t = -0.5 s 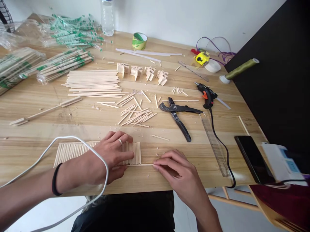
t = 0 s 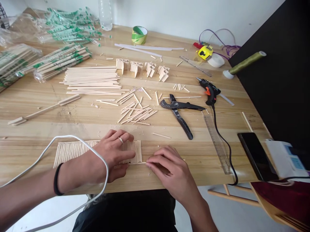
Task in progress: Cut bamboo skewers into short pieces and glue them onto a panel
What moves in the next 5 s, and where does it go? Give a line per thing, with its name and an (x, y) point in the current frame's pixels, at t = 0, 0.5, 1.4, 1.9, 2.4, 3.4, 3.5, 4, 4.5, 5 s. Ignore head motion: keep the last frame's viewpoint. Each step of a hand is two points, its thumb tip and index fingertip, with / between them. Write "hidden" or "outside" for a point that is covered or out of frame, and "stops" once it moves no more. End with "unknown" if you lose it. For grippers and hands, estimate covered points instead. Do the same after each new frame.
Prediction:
black hot glue gun: (210, 90) (210, 90) (210, 90) (224, 83) (246, 73) (160, 183) (160, 181) (163, 171) (187, 176) (186, 178)
left hand: (127, 164)/(131, 160) (123, 165)/(131, 162) (127, 167)/(139, 171) (123, 168)/(137, 173) (123, 174)/(134, 173) (122, 160)/(129, 157) (122, 160)/(129, 157) (123, 161)/(130, 157) (130, 173)/(134, 166) (130, 165)/(136, 164)
right hand: (149, 160)/(147, 165) (147, 160)/(147, 165) (200, 128)/(193, 130) unknown

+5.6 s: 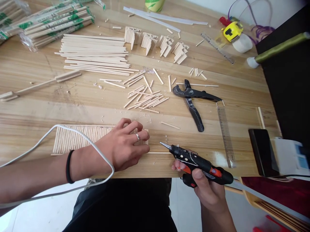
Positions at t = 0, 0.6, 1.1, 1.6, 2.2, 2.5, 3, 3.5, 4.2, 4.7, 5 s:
black hot glue gun: (200, 165) (207, 178) (188, 157) (186, 155) (186, 155) (185, 167) (185, 199) (166, 182) (165, 178) (167, 177) (170, 177)
left hand: (142, 150)/(143, 151) (145, 147)/(140, 153) (139, 143)/(143, 153) (138, 143)/(142, 154) (131, 146)/(135, 159) (129, 145)/(137, 159) (137, 144)/(146, 157) (137, 140)/(146, 154) stops
right hand: (194, 168)/(181, 171) (196, 177)/(185, 179) (169, 152)/(176, 153) (168, 152)/(176, 154) (167, 152)/(178, 156) unknown

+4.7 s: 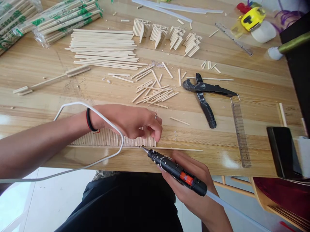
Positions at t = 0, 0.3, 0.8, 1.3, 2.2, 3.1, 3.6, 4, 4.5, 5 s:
black hot glue gun: (176, 172) (179, 172) (180, 172) (185, 173) (181, 172) (192, 175) (189, 173) (191, 172) stops
right hand: (164, 163)/(176, 177) (165, 163)/(178, 177) (166, 164)/(179, 177) (167, 164)/(178, 177) (168, 163)/(182, 178) (172, 166)/(180, 177) (173, 164)/(187, 180) (176, 164)/(184, 176) (174, 166)/(183, 178) (176, 163)/(189, 178)

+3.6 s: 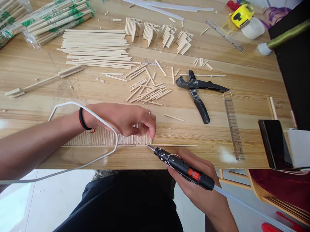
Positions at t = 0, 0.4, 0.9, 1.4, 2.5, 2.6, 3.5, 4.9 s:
black hot glue gun: (184, 168) (186, 167) (186, 169) (187, 167) (185, 167) (185, 167) (194, 151) (179, 141)
left hand: (141, 132)/(151, 143) (141, 132)/(151, 144) (140, 132)/(151, 141) (139, 131)/(152, 141) (140, 132)/(152, 141) (140, 132)/(152, 142) (141, 132)/(142, 138) (148, 131)/(148, 141)
right hand: (169, 160)/(181, 175) (171, 160)/(179, 171) (169, 162)/(178, 173) (172, 160)/(183, 173) (170, 162)/(177, 170) (170, 162)/(178, 169) (176, 146)/(183, 148) (169, 142)/(178, 145)

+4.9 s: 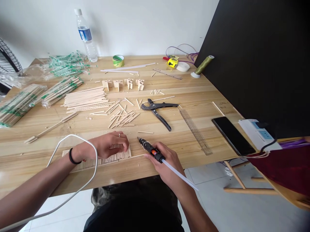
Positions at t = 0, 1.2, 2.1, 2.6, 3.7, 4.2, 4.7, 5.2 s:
long bamboo skewer: (139, 156) (145, 155) (143, 156) (146, 161) (148, 161) (146, 159) stops
black hot glue gun: (152, 150) (184, 121) (186, 124) stops
bamboo stick panel: (97, 155) (97, 155) (96, 156) (94, 164) hidden hidden (96, 158) (96, 158)
left hand: (125, 147)/(127, 155) (105, 159)/(111, 145) (103, 158)/(112, 146) (96, 166)/(109, 159) unknown
right hand: (146, 153)/(152, 153) (183, 130)/(181, 128) (151, 152)/(150, 158) (152, 157)/(152, 163) (155, 158)/(153, 162) (155, 154)/(153, 161) stops

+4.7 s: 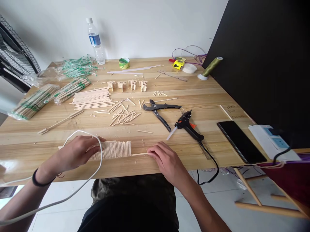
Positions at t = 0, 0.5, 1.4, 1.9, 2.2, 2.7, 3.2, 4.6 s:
long bamboo skewer: (142, 154) (142, 155) (140, 129) (129, 101) (128, 104) (127, 110) (129, 110) (131, 106)
bamboo stick panel: (96, 151) (96, 151) (98, 130) (95, 120) (98, 120) (103, 120) (102, 122) (102, 123)
left hand: (100, 145)/(105, 147) (100, 146)/(105, 149) (102, 124)/(109, 120) (94, 114)/(98, 110) unknown
right hand: (151, 151)/(149, 157) (151, 151)/(149, 157) (149, 126)/(147, 131) (140, 99)/(140, 106) (130, 103)/(132, 110) (129, 107)/(132, 119) (127, 106)/(132, 113) (131, 106)/(133, 112)

